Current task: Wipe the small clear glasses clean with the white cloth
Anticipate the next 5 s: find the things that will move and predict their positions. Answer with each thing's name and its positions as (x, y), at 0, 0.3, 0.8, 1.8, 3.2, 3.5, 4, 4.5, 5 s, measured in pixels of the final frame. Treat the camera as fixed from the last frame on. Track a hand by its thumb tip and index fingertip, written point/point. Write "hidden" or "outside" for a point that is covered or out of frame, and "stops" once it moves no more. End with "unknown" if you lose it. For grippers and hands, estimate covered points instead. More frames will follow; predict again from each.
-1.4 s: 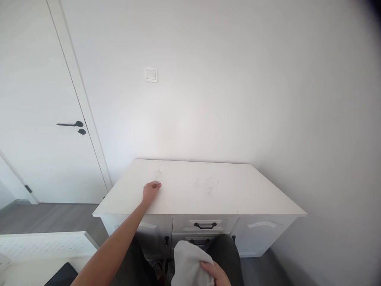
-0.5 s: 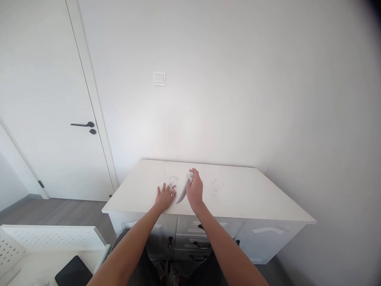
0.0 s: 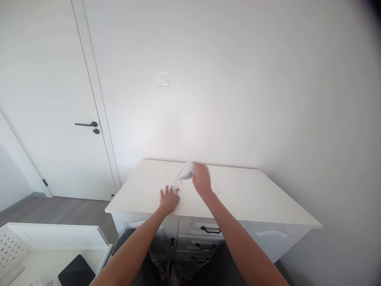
white cloth: (185, 172) (176, 177) (173, 187) (173, 184) (182, 176) (176, 189) (175, 190) (170, 189) (174, 193)
right hand: (196, 174)/(190, 167) (178, 188)/(173, 182) (176, 190)/(169, 186) (174, 186)/(170, 185) (187, 172)/(186, 168) (185, 180)/(181, 177) (175, 193)/(172, 185) (169, 191)/(173, 179) (170, 188)/(170, 185)

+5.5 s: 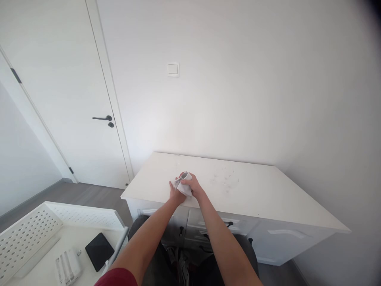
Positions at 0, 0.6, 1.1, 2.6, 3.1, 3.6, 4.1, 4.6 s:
white cloth: (183, 185) (185, 185) (185, 185) (185, 184) (184, 187) (183, 187) (178, 178) (182, 186)
right hand: (181, 182)/(181, 178) (175, 179)/(177, 180) (187, 175)/(179, 181) (182, 172)/(179, 182) (179, 186)/(183, 181) (178, 183)/(183, 181) stops

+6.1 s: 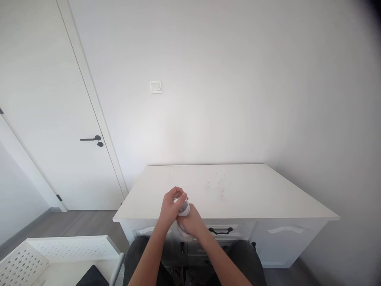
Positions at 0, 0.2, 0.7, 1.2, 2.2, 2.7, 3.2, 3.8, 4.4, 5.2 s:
white cloth: (183, 223) (184, 233) (193, 217) (199, 229) (192, 238) (197, 246) (200, 253) (209, 226) (207, 217) (208, 213)
small clear glass: (183, 207) (181, 209) (173, 205) (187, 215) (190, 224) (184, 228) (195, 210) (210, 189) (212, 185) (212, 185)
left hand: (186, 195)/(185, 198) (184, 195)/(183, 197) (178, 196)/(177, 195) (194, 209)/(191, 204) (201, 234)/(201, 224) (195, 227)/(195, 223) (204, 203)/(200, 202) (217, 185)/(212, 185) (186, 189)/(185, 190) (179, 185)/(176, 179)
right hand: (177, 218)/(179, 212) (176, 220)/(176, 215) (194, 206)/(191, 207) (194, 207)/(193, 213) (191, 218)/(189, 223) unknown

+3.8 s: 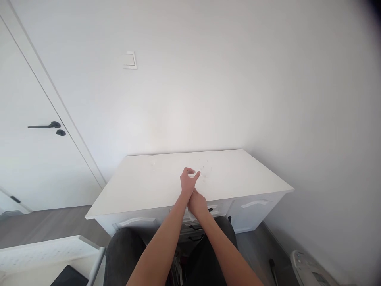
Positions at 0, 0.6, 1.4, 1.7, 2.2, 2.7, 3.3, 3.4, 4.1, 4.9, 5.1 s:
white cloth: (191, 212) (190, 204) (190, 200) (190, 200) (180, 198) (179, 206) (177, 175) (173, 159) (156, 176) (155, 173) (155, 172)
small clear glass: (154, 165) (154, 165) (154, 166) (159, 171) (161, 180) (161, 181) (161, 181) (161, 180) (160, 182) stops
left hand: (200, 173)/(195, 173) (168, 179)/(167, 180) (161, 176)/(158, 169) (164, 186)/(163, 178) (171, 210)/(169, 190) (169, 214)/(169, 188) stops
right hand: (192, 198)/(189, 194) (192, 195)/(191, 185) (193, 199)/(190, 194) (192, 200)/(189, 195) (185, 186)/(181, 184) (179, 197)/(186, 204) (182, 176)/(181, 170) (175, 176)/(172, 169) (161, 188)/(152, 182) (155, 184)/(155, 180) (154, 182)/(153, 179)

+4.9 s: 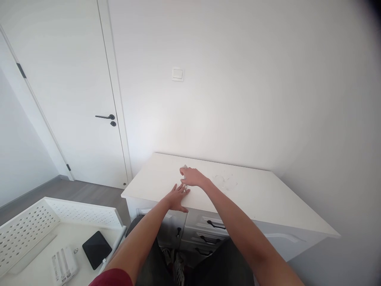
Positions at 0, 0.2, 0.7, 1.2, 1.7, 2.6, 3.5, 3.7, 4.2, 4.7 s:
white cloth: (185, 171) (185, 170) (188, 173) (185, 180) (188, 180) (188, 178) (184, 174) (182, 179) (189, 171) (190, 171)
right hand: (184, 181)/(184, 177) (183, 179)/(182, 176) (187, 175)/(188, 176) (189, 181)/(183, 178) (182, 182)/(183, 180) (187, 176)/(186, 172) (182, 178)/(182, 174) (184, 181)/(182, 181) (183, 185)/(179, 177) (189, 177)/(185, 169)

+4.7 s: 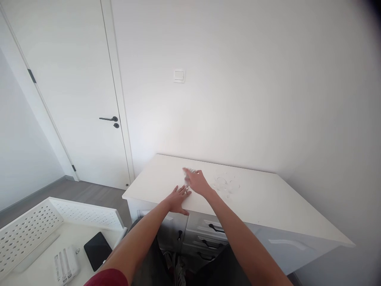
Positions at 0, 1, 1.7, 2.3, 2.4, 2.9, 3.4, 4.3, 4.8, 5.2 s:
white cloth: (190, 173) (192, 183) (186, 182) (188, 184) (187, 178) (184, 184) (185, 182) (185, 184) (182, 186) (184, 187)
right hand: (190, 180)/(185, 171) (188, 179)/(190, 177) (184, 175)/(185, 174) (187, 186)/(191, 173) (187, 185)/(186, 174) (178, 179)/(179, 176) (187, 170)/(183, 177) (185, 188)/(188, 177) (182, 185)/(185, 182) (184, 187)/(189, 179)

